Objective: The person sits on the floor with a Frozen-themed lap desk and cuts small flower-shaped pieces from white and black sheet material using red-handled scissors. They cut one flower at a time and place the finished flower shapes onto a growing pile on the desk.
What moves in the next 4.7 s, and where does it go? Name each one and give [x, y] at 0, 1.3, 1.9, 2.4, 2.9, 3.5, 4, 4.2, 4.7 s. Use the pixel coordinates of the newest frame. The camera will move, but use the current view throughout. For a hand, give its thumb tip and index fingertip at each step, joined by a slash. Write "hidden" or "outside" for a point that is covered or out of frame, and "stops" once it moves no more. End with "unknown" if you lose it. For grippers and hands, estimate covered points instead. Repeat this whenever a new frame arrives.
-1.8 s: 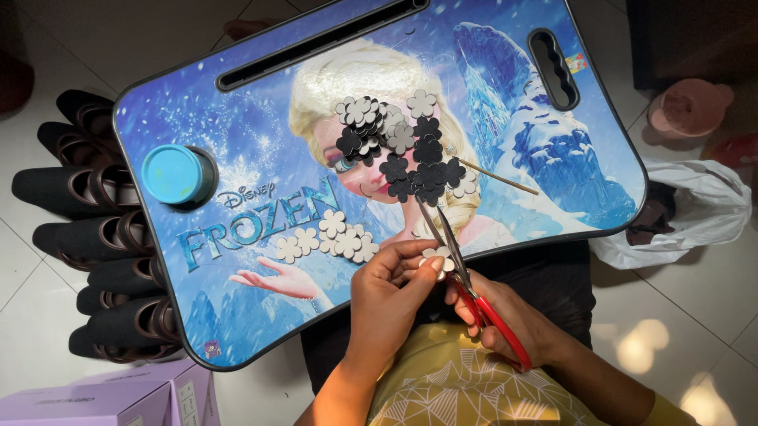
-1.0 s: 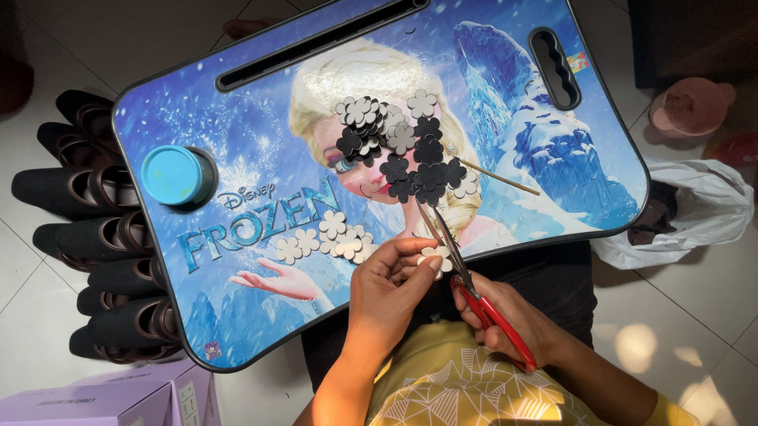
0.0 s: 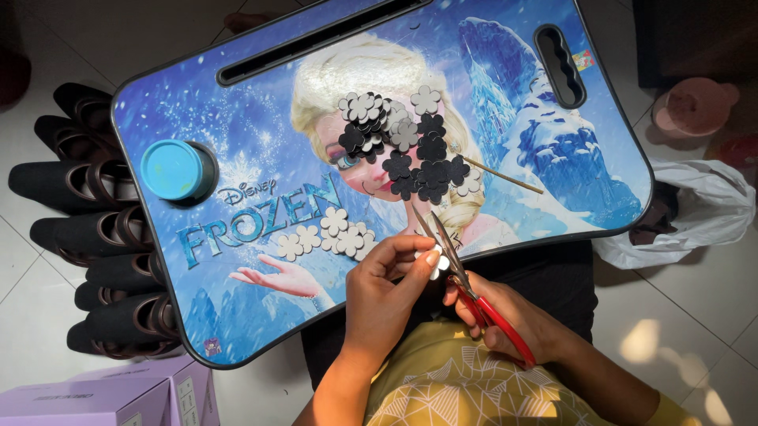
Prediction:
red-handled scissors: [467, 291] [466, 290] [472, 276] [472, 271] [483, 267] [486, 265] [474, 274] stops
small black-and-white flower cutout: [436, 262] [439, 261] [434, 251] [433, 244] hidden hidden hidden hidden hidden
small black-and-white flower cutout: [397, 164] [397, 164] [397, 164] [397, 164] [397, 164] [399, 161] [414, 221] [417, 226] [414, 231]
left hand: [431, 259]/[430, 247] [437, 258]/[434, 247] [429, 259]/[417, 219] [424, 270]/[419, 219] [346, 233]/[340, 211] [404, 181]/[404, 159] [387, 212]/[409, 208] [386, 221]/[412, 211] [420, 238]/[421, 221]
right hand: [493, 336]/[449, 302] [494, 335]/[460, 307] [496, 318]/[460, 297] [496, 309]/[460, 297] [512, 305]/[467, 294] [517, 302]/[469, 293] [500, 313]/[461, 297] [503, 316]/[460, 297] [503, 320]/[461, 301]

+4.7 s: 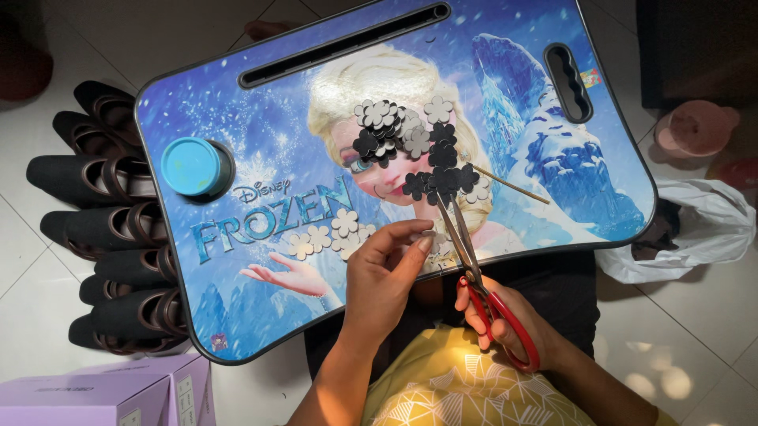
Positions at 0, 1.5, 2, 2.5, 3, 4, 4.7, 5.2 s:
small black-and-white flower cutout: [420, 237] [450, 263] [449, 263] [448, 263] [442, 264] [444, 267] [437, 264] [431, 260]
left hand: [426, 244]/[427, 228] [449, 261]/[444, 252] [449, 262]/[446, 254] [448, 264]/[444, 254] [440, 266]/[437, 254] [442, 267]/[440, 260] [433, 267]/[432, 259] [425, 259]/[425, 248]
right hand: [507, 327]/[464, 308] [501, 339]/[449, 300] [499, 336]/[451, 299] [506, 338]/[458, 309] [508, 341]/[468, 317] [499, 334]/[454, 308] [502, 337]/[472, 321] [500, 339]/[479, 323]

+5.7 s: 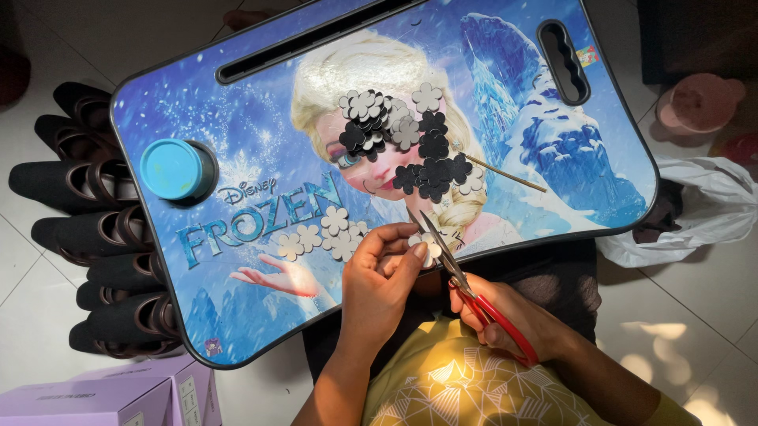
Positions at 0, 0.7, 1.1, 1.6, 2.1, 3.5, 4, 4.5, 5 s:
small black-and-white flower cutout: [425, 247] [429, 251] [430, 250] [430, 249] [427, 248] [427, 250] [425, 251] [422, 249] [441, 254]
left hand: [420, 250]/[415, 231] [427, 258]/[423, 240] [429, 258]/[422, 241] [428, 257]/[421, 241] [425, 257]/[417, 239] [422, 259]/[416, 244] [419, 257]/[412, 241] [418, 253]/[410, 237] [443, 261]/[433, 246]
right hand: [487, 333]/[459, 311] [492, 336]/[456, 306] [481, 336]/[461, 309] [487, 329]/[472, 313] [505, 336]/[469, 312] [498, 335]/[479, 317] [503, 337]/[479, 318] [500, 339]/[475, 316] [504, 327]/[454, 305]

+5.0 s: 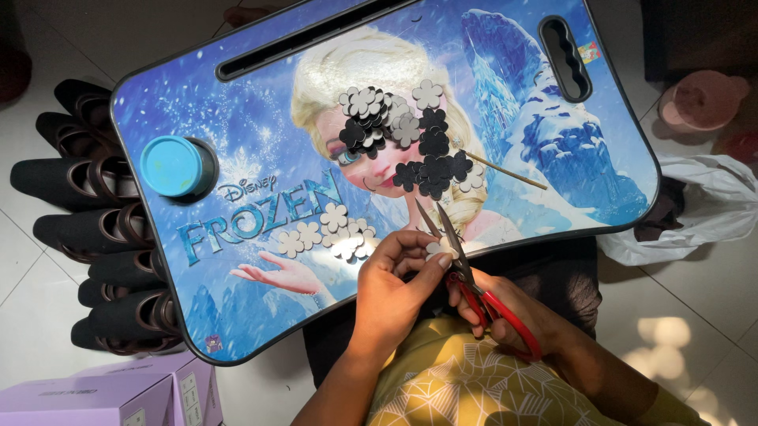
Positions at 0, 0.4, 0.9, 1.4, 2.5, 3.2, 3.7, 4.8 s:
red-handled scissors: [469, 285] [469, 289] [468, 287] [472, 286] [471, 287] [476, 280] [477, 262] [469, 287]
small black-and-white flower cutout: [442, 252] [449, 253] [448, 254] [437, 258] [436, 258] [427, 251] stops
left hand: [443, 259]/[434, 244] [452, 258]/[439, 262] [452, 258]/[442, 261] [440, 260]/[442, 249] [439, 261]/[433, 256] [427, 254]/[428, 245] [389, 233]/[423, 232] [429, 253]/[417, 220]
right hand: [504, 325]/[454, 303] [499, 330]/[449, 304] [497, 334]/[453, 302] [503, 334]/[452, 297] [476, 333]/[462, 301] [470, 321]/[477, 303] [493, 299]/[472, 292] [486, 331]/[454, 300]

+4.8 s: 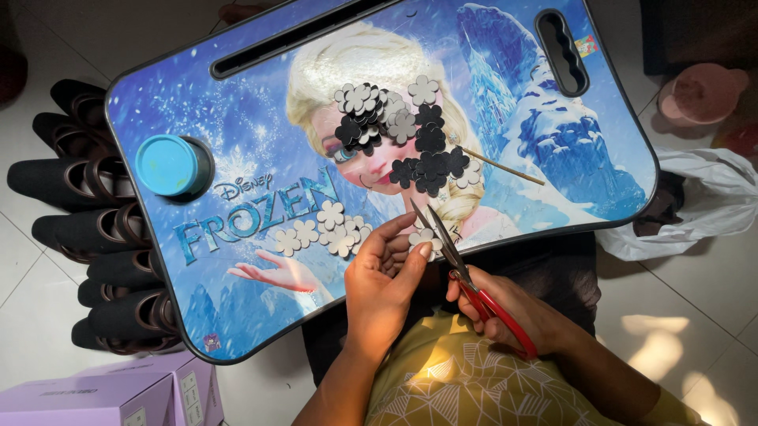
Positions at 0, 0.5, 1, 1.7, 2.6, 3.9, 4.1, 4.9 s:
red-handled scissors: [468, 284] [467, 282] [468, 279] [489, 262] [488, 258] [473, 276] stops
small black-and-white flower cutout: [404, 173] [404, 173] [404, 173] [404, 173] [415, 171] [433, 220] [433, 223] [438, 238]
left hand: [427, 250]/[415, 217] [429, 250]/[416, 218] [427, 250]/[416, 221] [358, 224]/[348, 204] [410, 190]/[400, 165] [409, 226]/[419, 224] [412, 228]/[423, 227] [434, 245]/[433, 232]
right hand: [484, 328]/[453, 296] [488, 324]/[462, 300] [492, 325]/[465, 302] [517, 304]/[477, 286] [519, 301]/[477, 288] [501, 320]/[458, 294] [489, 323]/[462, 290] [500, 325]/[455, 290]

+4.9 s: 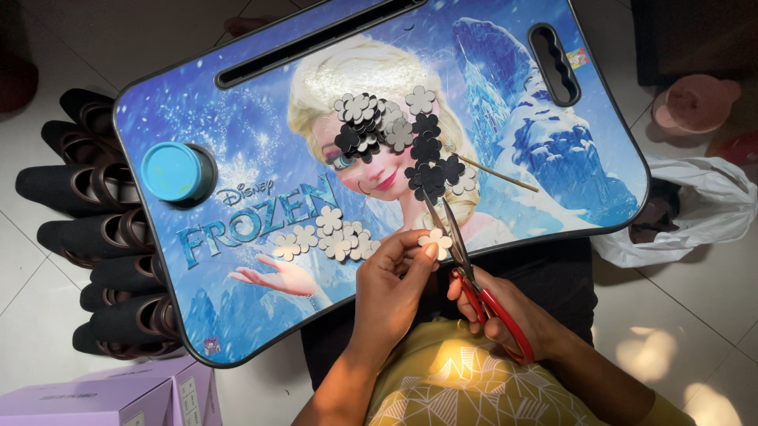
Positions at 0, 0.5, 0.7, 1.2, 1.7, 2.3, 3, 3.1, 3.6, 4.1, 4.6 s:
small black-and-white flower cutout: [436, 244] [433, 245] [429, 245] [438, 254] [443, 252] [444, 254] [442, 255] [442, 255] stops
right hand: [497, 330]/[453, 296] [491, 324]/[463, 303] [494, 329]/[471, 308] [491, 333]/[456, 301] [497, 329]/[457, 302] [497, 332]/[458, 302] [475, 333]/[465, 306] [481, 335]/[467, 307] [483, 337]/[467, 309] [495, 336]/[467, 310] [496, 335]/[470, 311]

